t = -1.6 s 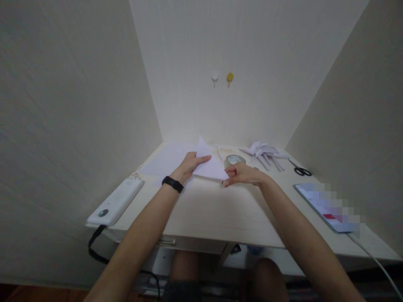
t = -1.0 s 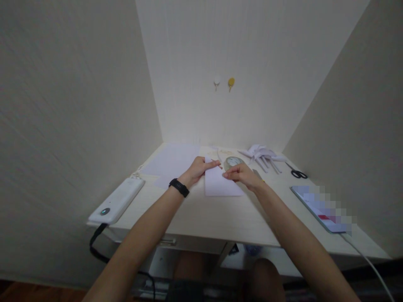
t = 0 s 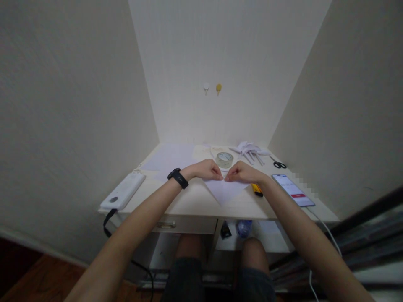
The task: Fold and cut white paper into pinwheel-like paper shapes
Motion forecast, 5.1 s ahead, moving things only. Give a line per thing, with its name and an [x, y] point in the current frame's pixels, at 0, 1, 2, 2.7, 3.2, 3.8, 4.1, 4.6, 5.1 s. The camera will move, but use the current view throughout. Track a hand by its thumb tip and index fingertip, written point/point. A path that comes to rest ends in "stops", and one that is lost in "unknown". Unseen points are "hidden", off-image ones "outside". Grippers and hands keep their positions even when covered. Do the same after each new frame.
white square paper sheet: [225, 187] [227, 193] [225, 181] [224, 194] [228, 194] stops
yellow and black utility knife: [256, 188] [256, 188] [256, 188] [250, 179] [257, 192] [251, 198] [253, 195] [250, 197] [250, 199]
left hand: [221, 180]/[222, 181] [212, 187]/[212, 188] unknown
right hand: [226, 181]/[228, 183] [236, 184]/[241, 188] [243, 187]/[241, 189] [247, 180]/[252, 171] [266, 197]/[258, 191] [256, 200]/[246, 196] [259, 198]/[247, 194] [256, 200]/[245, 196] [244, 202]/[238, 196]

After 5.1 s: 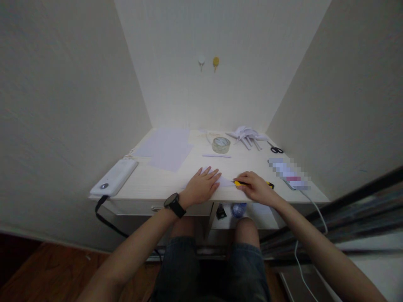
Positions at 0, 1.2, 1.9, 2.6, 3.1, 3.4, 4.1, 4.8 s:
white square paper sheet: [222, 181] [223, 182] [223, 182] [223, 183] [217, 182] [212, 179] [203, 166] [205, 172]
yellow and black utility knife: [247, 184] [246, 183] [248, 186] [249, 184] [257, 182] [257, 181] [256, 179] [246, 181]
left hand: [219, 185]/[222, 176] [218, 184]/[222, 175] [219, 185]/[223, 175] [218, 184]/[223, 175] [216, 191]/[214, 181] [206, 187]/[206, 189] [202, 167]/[196, 164] [205, 176]/[197, 171]
right hand: [239, 186]/[233, 181] [239, 186]/[232, 182] [240, 187]/[234, 184] [244, 187]/[237, 186] [251, 183]/[245, 180] [251, 183]/[245, 180] [248, 180]/[245, 178] [238, 180]/[236, 177]

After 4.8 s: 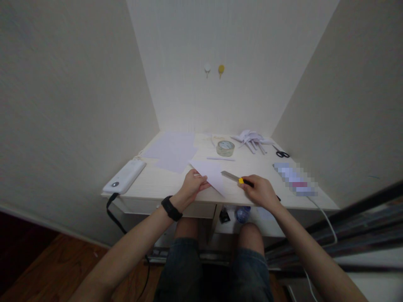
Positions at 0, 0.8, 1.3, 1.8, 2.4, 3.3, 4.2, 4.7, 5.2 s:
white square paper sheet: [209, 174] [214, 178] [221, 182] [223, 183] [223, 184] [222, 184] [215, 180] [221, 181] [213, 180]
yellow and black utility knife: [250, 184] [245, 183] [243, 183] [250, 186] [248, 187] [252, 185] [260, 183] [267, 184] [267, 184]
left hand: [208, 178]/[201, 173] [215, 186]/[206, 188] [222, 186]/[224, 175] [221, 185]/[221, 174] [220, 185]/[222, 174] [220, 184]/[221, 174] [218, 189]/[209, 170] [216, 190]/[215, 166] [211, 170]/[212, 174]
right hand: [241, 183]/[240, 180] [236, 183]/[234, 180] [236, 184]/[232, 180] [245, 190]/[238, 185] [242, 189]/[236, 186] [247, 189]/[242, 186] [254, 184]/[250, 180] [229, 176]/[228, 170] [221, 171]/[221, 166]

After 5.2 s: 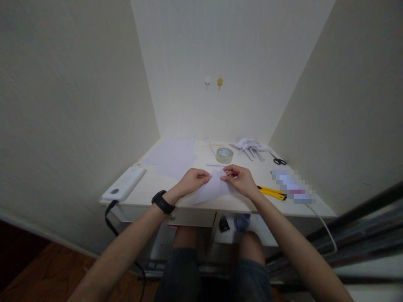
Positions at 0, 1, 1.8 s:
left hand: [212, 177]/[212, 181] [198, 188]/[205, 184] [200, 187]/[197, 189]
right hand: [221, 178]/[221, 173] [234, 195]/[231, 191] [237, 194]/[238, 194]

